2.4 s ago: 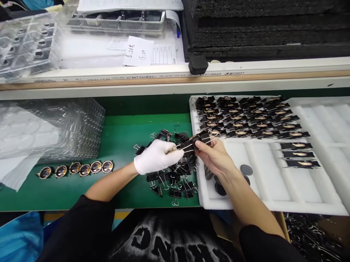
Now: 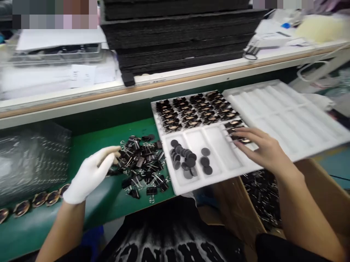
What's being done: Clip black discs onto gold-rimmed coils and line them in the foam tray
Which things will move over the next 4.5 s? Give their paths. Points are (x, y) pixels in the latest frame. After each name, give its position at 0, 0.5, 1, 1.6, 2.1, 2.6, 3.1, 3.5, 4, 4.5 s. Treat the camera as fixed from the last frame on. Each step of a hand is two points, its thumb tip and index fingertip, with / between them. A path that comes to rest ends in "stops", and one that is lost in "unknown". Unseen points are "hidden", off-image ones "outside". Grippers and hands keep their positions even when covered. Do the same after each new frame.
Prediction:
gold-rimmed coil: (65, 191) (73, 192) (85, 175) (136, 161) (142, 162) (148, 153) (144, 148) (139, 144) (143, 131) (115, 131)
black disc: hidden (187, 163) (173, 149) (138, 158) (144, 160) (149, 152) (145, 148) (138, 145) (141, 131) (115, 131)
black binder clip: hidden hidden hidden hidden hidden (126, 147) (138, 144) (135, 142) (110, 136) (108, 144)
left hand: (115, 154)/(119, 148) (75, 193)/(73, 181) (91, 178)/(84, 166) (144, 164)/(139, 145) (140, 162)/(136, 142) (128, 146)/(119, 155) (132, 142)/(126, 153) (136, 147)/(121, 155) (111, 135)/(108, 150) (95, 121)/(97, 129)

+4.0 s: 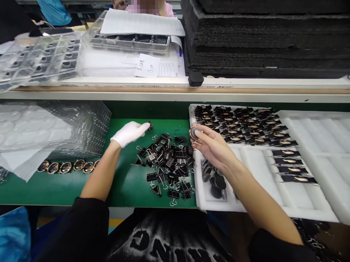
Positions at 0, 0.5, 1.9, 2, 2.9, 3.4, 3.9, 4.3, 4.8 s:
gold-rimmed coil: (195, 134) (153, 123) (145, 131) (145, 131) (151, 121) (146, 127) (144, 128) stops
black disc: (195, 134) (154, 123) (147, 131) (147, 131) (147, 128) (147, 127) (146, 129) stops
black binder clip: (150, 127) (142, 133) (145, 134) (145, 134) (153, 115) (154, 126) (151, 128) stops
left hand: (153, 127)/(144, 140) (138, 109)/(135, 116) (135, 121)/(135, 115) (135, 121)/(135, 115) (136, 130)/(134, 140) (133, 108)/(132, 115) unknown
right hand: (193, 131)/(191, 128) (150, 124)/(154, 121) (146, 134)/(146, 130) (146, 134)/(146, 130) (152, 123)/(150, 117) (148, 123)/(151, 121) (148, 125)/(147, 125) stops

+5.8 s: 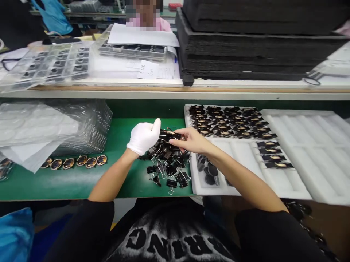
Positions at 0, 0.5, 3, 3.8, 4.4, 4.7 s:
gold-rimmed coil: (170, 135) (199, 145) hidden (286, 174) stops
gold-rimmed coil: (102, 160) (102, 160) (117, 159) (171, 156) (176, 146) (172, 151)
black disc: hidden hidden (201, 157) (173, 155) (176, 146) (174, 151)
black binder clip: (176, 137) (212, 148) hidden hidden hidden hidden
black binder clip: (164, 135) (198, 143) hidden hidden hidden hidden
black binder clip: hidden hidden (142, 160) (140, 157) (139, 155) (150, 144)
left hand: (159, 120)/(152, 138) (197, 128)/(184, 146) (121, 164)/(113, 158) (175, 161)/(168, 149) (139, 158)/(138, 152) (146, 144)/(146, 141)
right hand: (168, 143)/(170, 143) (204, 151)/(198, 151) (203, 163)/(200, 159) (169, 160)/(169, 153) (177, 148)/(174, 145) (172, 152)/(170, 147)

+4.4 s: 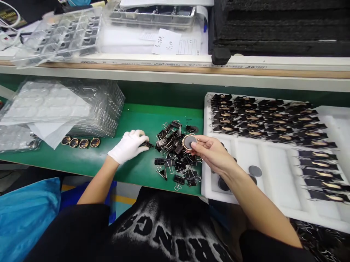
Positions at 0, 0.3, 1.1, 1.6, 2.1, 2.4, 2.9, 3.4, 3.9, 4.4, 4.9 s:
gold-rimmed coil: (189, 143) (183, 148) (214, 135) (217, 131) (238, 124) (231, 126) (235, 136) (232, 144) (224, 152) (237, 146) (295, 190)
black disc: (189, 143) (186, 148) (204, 139) (203, 135) (219, 129) (215, 129) (209, 141) (210, 147) (207, 152) hidden hidden
black binder clip: (147, 144) (160, 135) (186, 137) (191, 140) (214, 137) (209, 138) (199, 132) (206, 141) (214, 151) hidden hidden
black binder clip: hidden hidden hidden hidden hidden (171, 125) (186, 135) (194, 138) (198, 152) (202, 143) (234, 172)
left hand: (147, 148)/(147, 142) (154, 135)/(155, 132) (180, 143)/(168, 147) (185, 145)/(180, 152) (166, 119)/(160, 126) (170, 122)/(162, 126) (185, 130)/(177, 141) (188, 142)/(173, 146) (191, 153)/(173, 155) (199, 133)/(189, 158) (225, 175)/(221, 169)
right hand: (189, 145)/(186, 140) (183, 149)/(181, 143) (202, 139)/(203, 133) (202, 136)/(201, 132) (220, 124)/(216, 127) (215, 124)/(209, 127) (206, 140)/(197, 135) (207, 146)/(198, 144) (206, 158)/(202, 153) (214, 150)/(208, 151) (250, 183)/(246, 162)

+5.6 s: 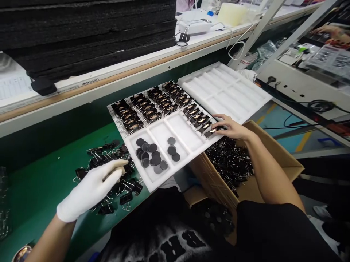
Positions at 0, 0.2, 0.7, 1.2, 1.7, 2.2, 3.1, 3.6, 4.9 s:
gold-rimmed coil: (22, 254) (22, 254) (22, 254) (22, 254) (22, 254) (28, 254) (88, 183) (103, 155) (104, 166)
black disc: hidden hidden hidden hidden (137, 151) (122, 151) (91, 180) (109, 152) (112, 167)
black binder clip: hidden hidden hidden hidden hidden hidden hidden (82, 162) (106, 160)
left hand: (122, 170)/(127, 163) (121, 172)/(125, 166) (74, 192)/(79, 176) (132, 215)/(113, 195) (111, 215)/(82, 203) (44, 246)/(31, 247) (107, 181)/(96, 171) (71, 161)/(75, 170) (107, 169)/(89, 179)
right hand: (213, 132)/(211, 130) (213, 133)/(211, 131) (199, 133)/(193, 129) (139, 162)/(134, 155) (139, 156)/(139, 157) (114, 151)/(123, 145) (106, 178)/(87, 182) (102, 152)/(109, 150) (108, 171)/(109, 167)

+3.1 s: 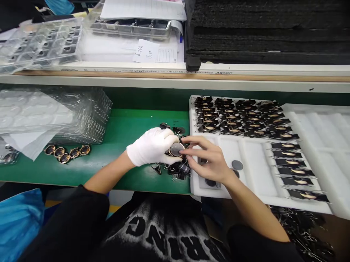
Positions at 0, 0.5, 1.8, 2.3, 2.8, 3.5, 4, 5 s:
gold-rimmed coil: (175, 150) (194, 136) (191, 145) (195, 144) (200, 139) (189, 148) (190, 148) (200, 137)
black disc: (177, 149) (194, 135) (190, 149) (195, 144) (202, 140) (190, 151) (191, 150) (200, 137)
black binder clip: hidden (162, 127) (184, 139) (187, 145) (197, 132) (196, 143) (197, 143) (208, 135)
black binder clip: hidden hidden (167, 126) (167, 126) (167, 126) (187, 139) (188, 138) (192, 136)
left hand: (181, 157)/(174, 143) (159, 122)/(153, 130) (179, 147)/(165, 145) (178, 147)/(165, 149) (171, 121)/(167, 126) (183, 138)/(171, 144) (182, 144)/(167, 142) (183, 139)/(174, 147)
right hand: (187, 156)/(179, 149) (194, 133)/(193, 133) (188, 151)/(187, 148) (192, 145)/(190, 138) (198, 141)/(200, 134) (188, 152)/(190, 143) (190, 150)/(192, 140) (197, 136)/(199, 133)

